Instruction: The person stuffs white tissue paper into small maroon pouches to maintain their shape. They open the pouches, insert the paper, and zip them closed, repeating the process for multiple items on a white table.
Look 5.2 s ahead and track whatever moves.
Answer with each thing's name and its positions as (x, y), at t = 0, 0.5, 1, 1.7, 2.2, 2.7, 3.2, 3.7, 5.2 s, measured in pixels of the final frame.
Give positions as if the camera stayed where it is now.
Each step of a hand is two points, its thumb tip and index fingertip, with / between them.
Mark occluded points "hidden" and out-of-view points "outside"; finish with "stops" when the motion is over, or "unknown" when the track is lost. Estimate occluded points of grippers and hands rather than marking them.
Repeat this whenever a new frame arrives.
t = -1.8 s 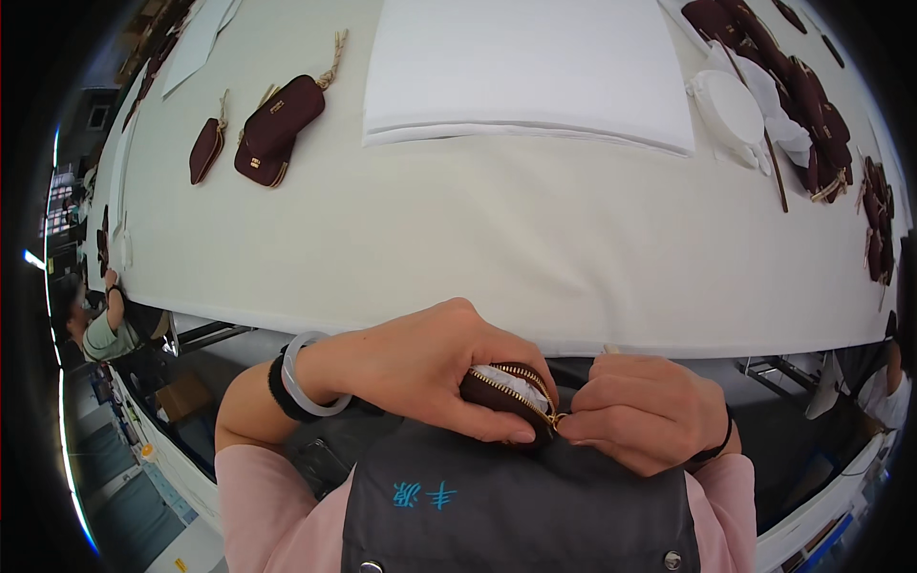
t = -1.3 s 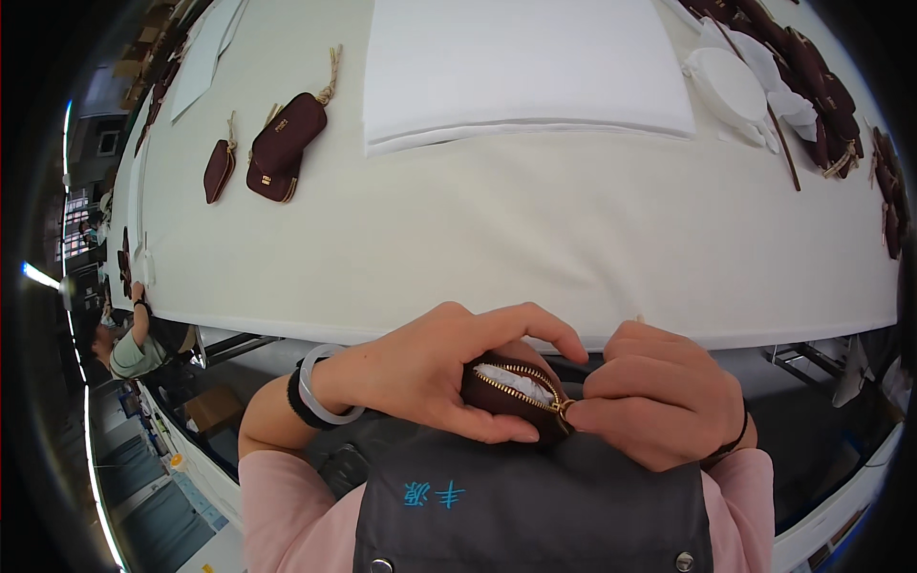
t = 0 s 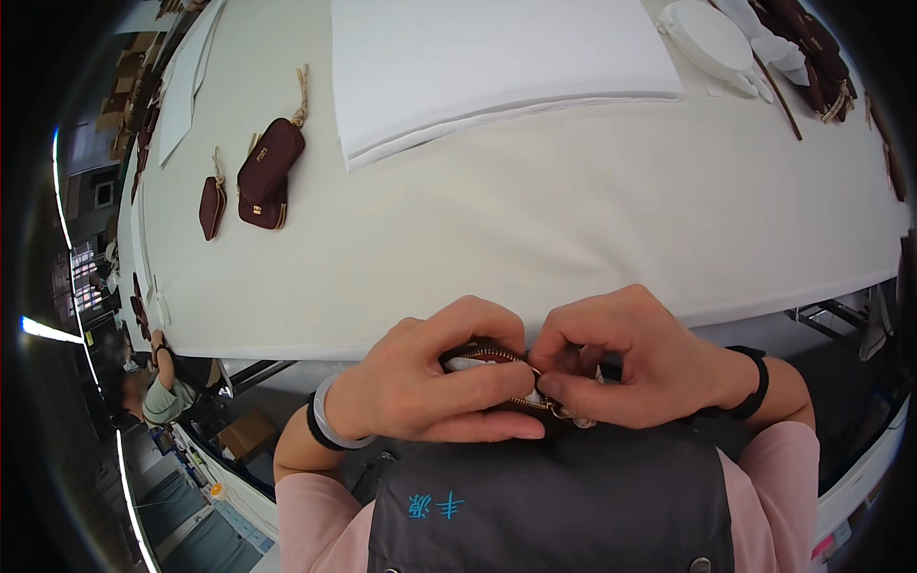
maroon zip pouch: (502, 387) (504, 387) (516, 388) (516, 393) (519, 405) (519, 391) (513, 385) (531, 404) (514, 407)
white tissue paper wad: (480, 367) (480, 366) (490, 368) (546, 391) (536, 392) (495, 371) (511, 363) (543, 383) (550, 403)
left hand: (531, 426)/(525, 377) (540, 430)/(529, 382) (545, 425)/(529, 387) (528, 426)/(524, 386) (549, 412)/(542, 368) (544, 416)/(543, 382) (540, 410)/(564, 354) (552, 440)/(574, 395) (546, 462)/(568, 385)
right hand: (546, 386)/(556, 377) (543, 392)/(559, 381) (557, 384)/(567, 373) (557, 372)/(571, 374) (541, 386)/(554, 367) (561, 387)/(572, 366) (572, 426)/(565, 373) (586, 391)/(573, 374) (597, 433)/(564, 403)

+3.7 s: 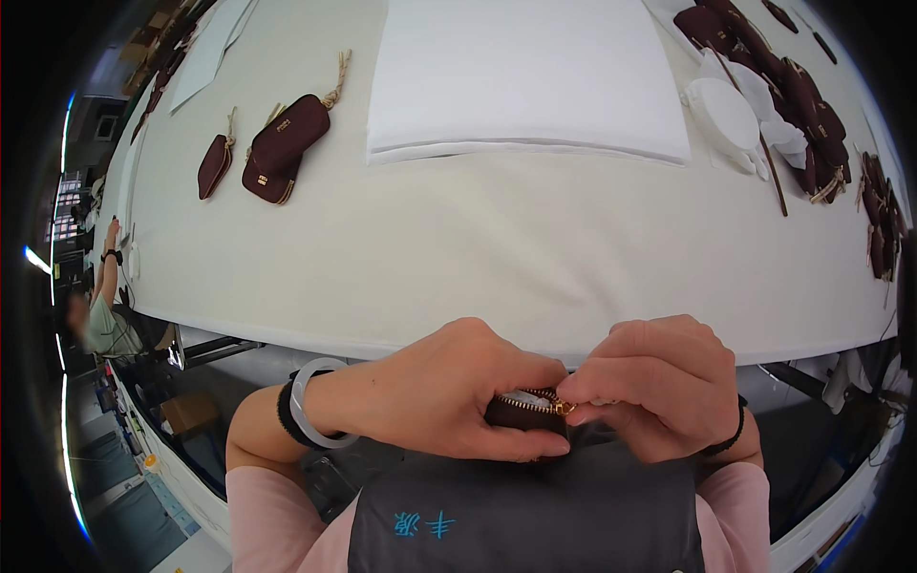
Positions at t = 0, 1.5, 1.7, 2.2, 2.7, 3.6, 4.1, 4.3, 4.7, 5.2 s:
maroon zip pouch: (524, 411) (506, 413) (499, 428) (503, 420) (505, 420) (461, 239) (432, 246) (446, 247) (458, 259) (464, 237)
white tissue paper wad: (527, 398) (536, 415) (534, 419) hidden hidden hidden hidden hidden hidden hidden
left hand: (530, 453)/(555, 412) (524, 473)/(553, 401) (531, 450)/(550, 384) (526, 433)/(547, 384) (546, 469)/(561, 421) (441, 215)/(460, 194) (352, 223)/(346, 189) (345, 232)/(340, 202) (400, 253)/(397, 256) (436, 213)/(424, 203)
right hand: (576, 404)/(573, 384) (576, 447)/(554, 413) (570, 442)/(555, 419) (566, 425)/(535, 404) (561, 444)/(543, 429) (515, 257)/(514, 161) (455, 318)/(412, 152) (437, 299)/(399, 210) (438, 246)/(411, 194) (532, 315)/(521, 234)

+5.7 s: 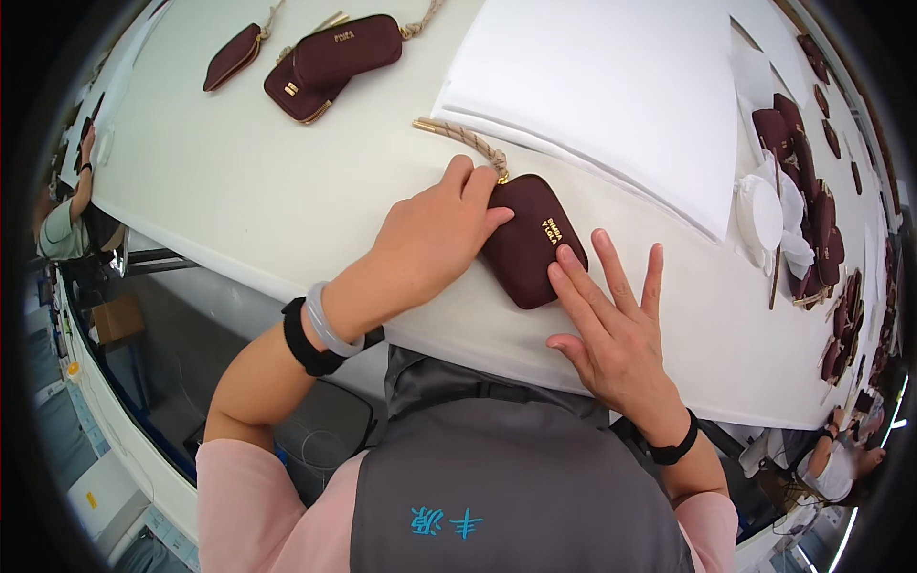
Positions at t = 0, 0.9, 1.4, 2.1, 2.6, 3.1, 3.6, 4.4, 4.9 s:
round white wrapped weight: (758, 215) (758, 215) (758, 215) (735, 174) (582, 243) (620, 195) (643, 248) (607, 205) (596, 252)
left hand: (497, 217)/(486, 182) (548, 197)/(542, 136) (506, 187)/(507, 136) (514, 273)/(503, 191) (513, 240)/(516, 192) (474, 238)/(482, 162) (457, 243)/(472, 174) (465, 235)/(483, 179) (519, 258)/(534, 187)
right hand: (547, 344)/(556, 269) (541, 334)/(588, 232) (576, 296)/(616, 206) (701, 178)/(743, 144) (571, 274)/(569, 197) (575, 233)/(612, 111) (556, 276)/(595, 159) (548, 256)/(574, 133) (560, 287)/(612, 183)

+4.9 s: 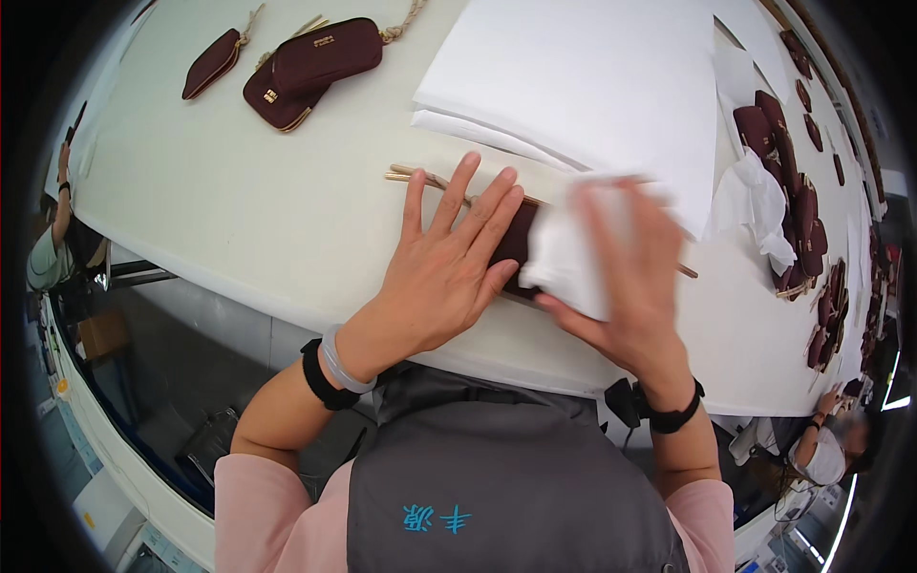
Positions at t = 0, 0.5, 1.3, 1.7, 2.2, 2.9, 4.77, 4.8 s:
maroon zip pouch: (519, 246) (520, 252) (544, 261) (683, 210) (612, 171) (598, 164) (624, 153) (627, 151)
round white wrapped weight: (580, 255) (582, 267) (745, 262) stops
left hand: (504, 262)/(517, 191) (499, 255)/(509, 184) (525, 258)/(517, 231) (633, 203)/(629, 115) (537, 111)/(549, 106) (534, 105)/(541, 102) (569, 106)/(595, 107) (565, 97)/(593, 100)
right hand: (546, 290)/(596, 187) (572, 305)/(576, 214) (561, 309)/(589, 251) (650, 247)/(689, 171) (620, 160)/(650, 110) (595, 156)/(622, 123) (683, 144)/(641, 136) (684, 142)/(638, 137)

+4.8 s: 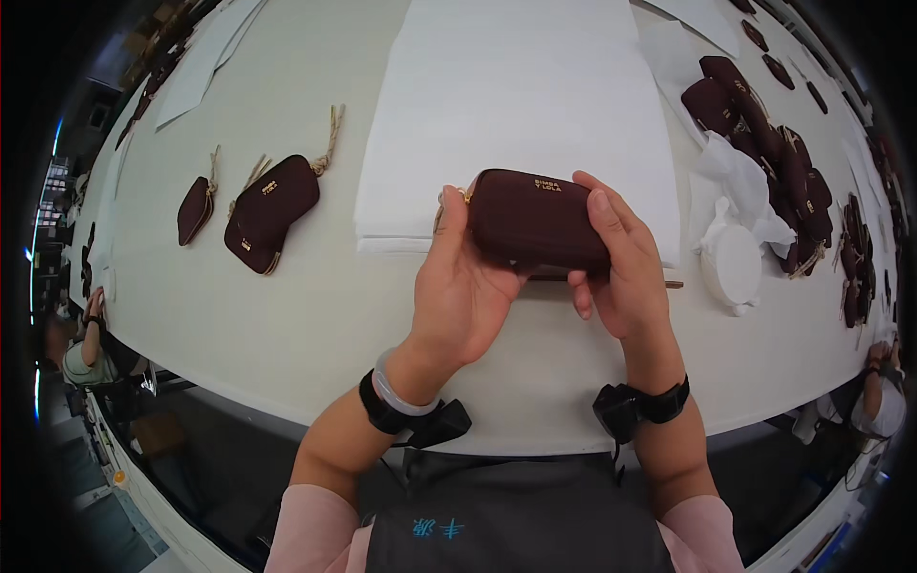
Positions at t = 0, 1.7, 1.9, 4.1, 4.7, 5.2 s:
maroon zip pouch: (539, 222) (513, 231) (539, 244) (791, 276) stops
maroon zip pouch: (275, 196) (275, 196) (275, 196) (519, 421) (519, 444) (518, 442)
left hand: (460, 196)/(500, 174) (496, 221)/(483, 169) (519, 241)/(525, 208) (488, 456)/(484, 458) (493, 481)/(480, 482) (467, 475)/(468, 474)
right hand: (605, 180)/(572, 183) (559, 246)/(587, 161) (574, 240)/(586, 188) (547, 450)/(542, 434) (548, 461)/(542, 453) (538, 489)/(554, 470)

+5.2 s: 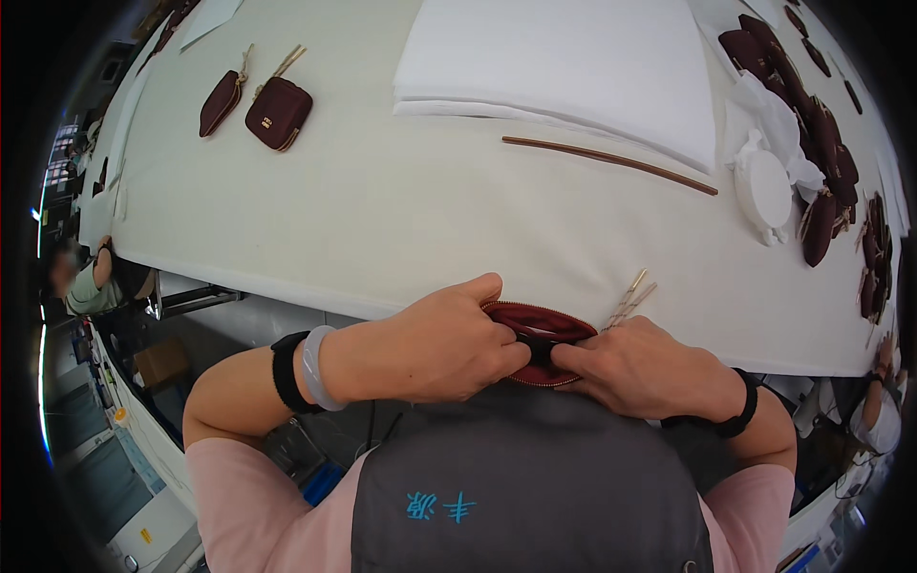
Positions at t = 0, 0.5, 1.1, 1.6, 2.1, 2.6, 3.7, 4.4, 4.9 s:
maroon zip pouch: (539, 344) (548, 289) (564, 204) (531, 190) (529, 181) (566, 170) (575, 178) (450, 203) (521, 187)
thin wooden stick: (613, 159) (613, 159) (613, 159) (613, 159) (613, 159) (613, 159) (613, 159) (663, 136) (734, 123)
left hand: (482, 367)/(485, 365) (501, 308)/(507, 299) (523, 222)/(544, 201) (514, 212)/(524, 197) (508, 209)/(515, 203) (506, 219)/(532, 187) (546, 224)/(570, 197) (469, 253)/(499, 213) (531, 236)/(542, 214)
right hand: (561, 390)/(580, 369) (604, 328)/(591, 309) (594, 246)/(582, 219) (570, 231)/(570, 209) (570, 218)/(571, 209) (603, 213)/(574, 173) (625, 224)/(612, 213) (680, 210)/(692, 211) (638, 119)/(631, 88)

